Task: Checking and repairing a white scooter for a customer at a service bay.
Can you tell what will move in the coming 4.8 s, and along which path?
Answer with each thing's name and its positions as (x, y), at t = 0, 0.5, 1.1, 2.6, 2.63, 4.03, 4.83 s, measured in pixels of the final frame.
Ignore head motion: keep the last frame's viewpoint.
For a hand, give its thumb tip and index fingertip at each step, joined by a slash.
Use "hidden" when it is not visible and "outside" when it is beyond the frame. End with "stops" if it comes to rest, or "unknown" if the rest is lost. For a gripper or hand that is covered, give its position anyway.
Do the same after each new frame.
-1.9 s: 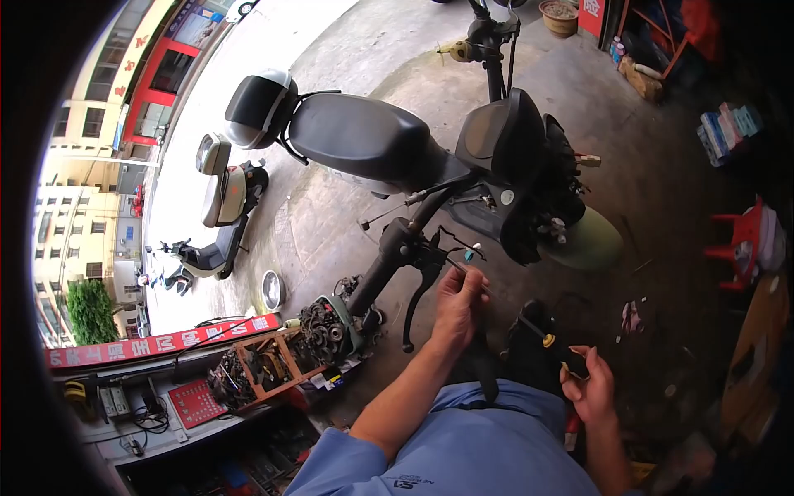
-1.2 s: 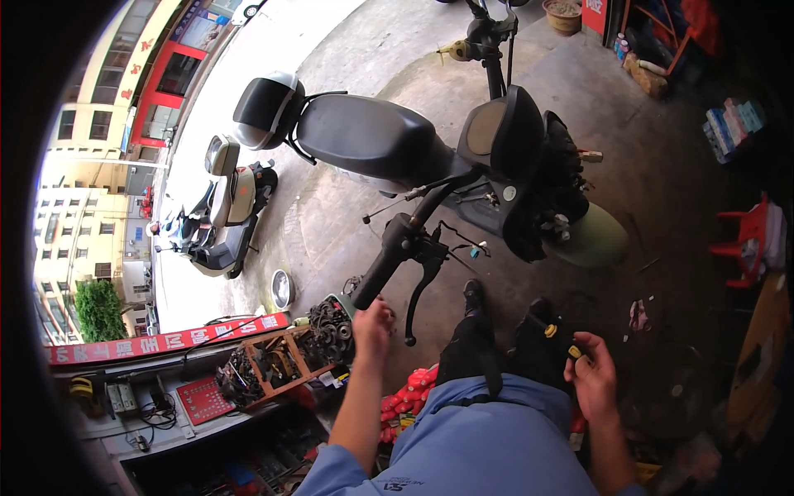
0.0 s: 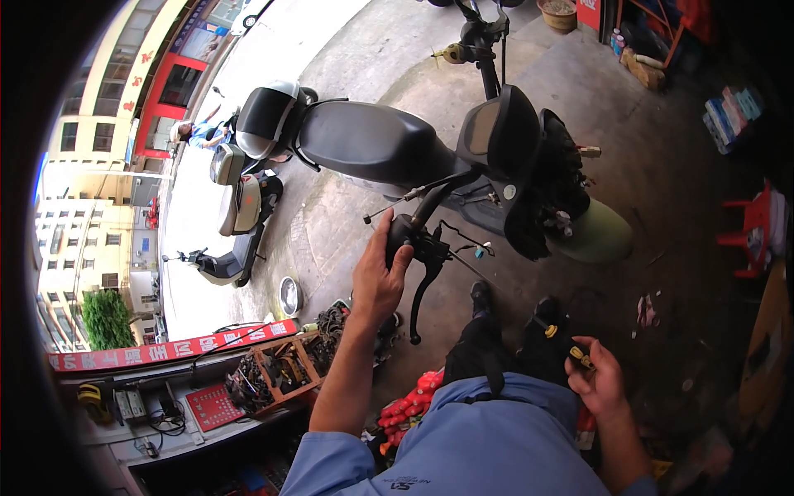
left hand: (410, 247)/(388, 212) (413, 247)/(393, 213) (415, 245)/(396, 212) (430, 245)/(404, 212) (429, 245)/(403, 212) stops
right hand: (597, 343)/(576, 340) (587, 347)/(582, 333) (584, 345)/(581, 328) (576, 342)/(572, 330) (576, 341)/(573, 330) (560, 342)/(560, 331) (563, 336)/(564, 320)

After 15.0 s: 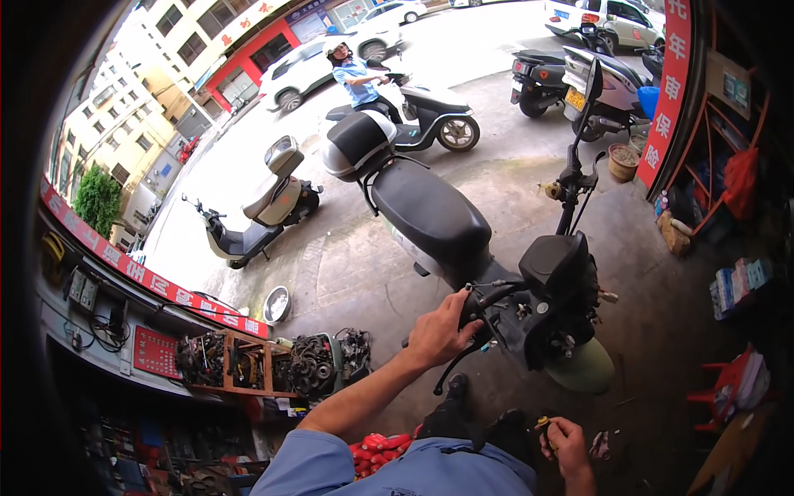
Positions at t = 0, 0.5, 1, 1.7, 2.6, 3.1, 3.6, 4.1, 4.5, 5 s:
long screwdriver with black and yellow handle: (542, 423) (547, 420) (547, 419) (548, 419) (548, 445) (451, 389) (344, 347) (293, 306) (300, 302) (299, 233)
left hand: (477, 323)/(467, 290) (478, 323)/(467, 289) (478, 322)/(467, 289) (479, 323)/(467, 290) (455, 326)/(449, 295) (416, 395)/(418, 387) (336, 340)/(347, 343) (294, 306)/(301, 309) (302, 305)/(307, 306) (298, 236)/(302, 240)
right hand: (548, 429)/(542, 429) (550, 429)/(555, 420) (550, 431)/(553, 423) (546, 431)/(554, 421) (546, 452)/(547, 444) (471, 417)/(476, 410) (365, 365)/(369, 357) (340, 283)/(343, 282) (303, 216)/(305, 217) (318, 182)/(321, 183)

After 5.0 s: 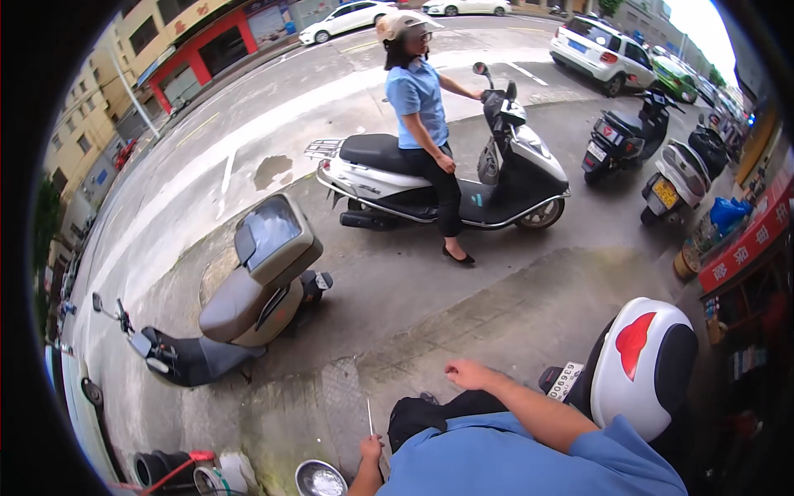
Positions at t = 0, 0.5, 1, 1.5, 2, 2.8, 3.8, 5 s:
long screwdriver with black and yellow handle: (371, 427) (370, 309) (370, 257) (379, 229) (387, 229) stops
left hand: (378, 437)/(382, 438) (368, 319)/(372, 323) (370, 261)/(373, 266) (374, 231)/(371, 235) (383, 231)/(380, 235) stops
right hand: (451, 378)/(450, 373) (469, 264)/(466, 266) (500, 143)/(505, 149) (500, 135)/(502, 138) (501, 134)/(500, 136) (501, 131)/(499, 134) (501, 140)/(510, 142) (498, 133)/(502, 138)

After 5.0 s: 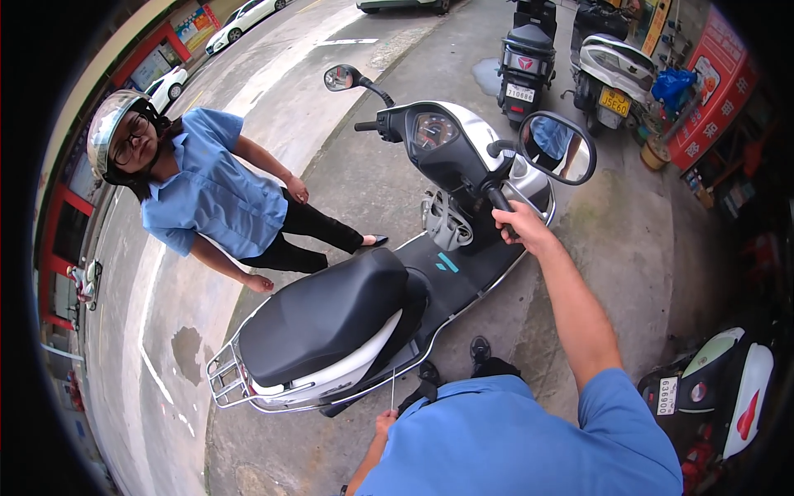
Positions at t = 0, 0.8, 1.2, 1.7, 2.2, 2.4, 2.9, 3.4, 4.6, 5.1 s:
long screwdriver with black and yellow handle: (392, 399) (393, 400) (392, 402) (392, 400) (393, 401) (393, 401) (392, 399) (386, 397) (481, 202) (484, 192)
right hand: (494, 215)/(497, 214) (494, 219)/(504, 215) (496, 222)/(506, 211) (497, 211)/(498, 216) (496, 216)/(506, 215) (495, 215)/(496, 218) (499, 218)/(513, 207) (526, 191)/(525, 173) (532, 150)/(529, 140) (536, 149)/(533, 138)

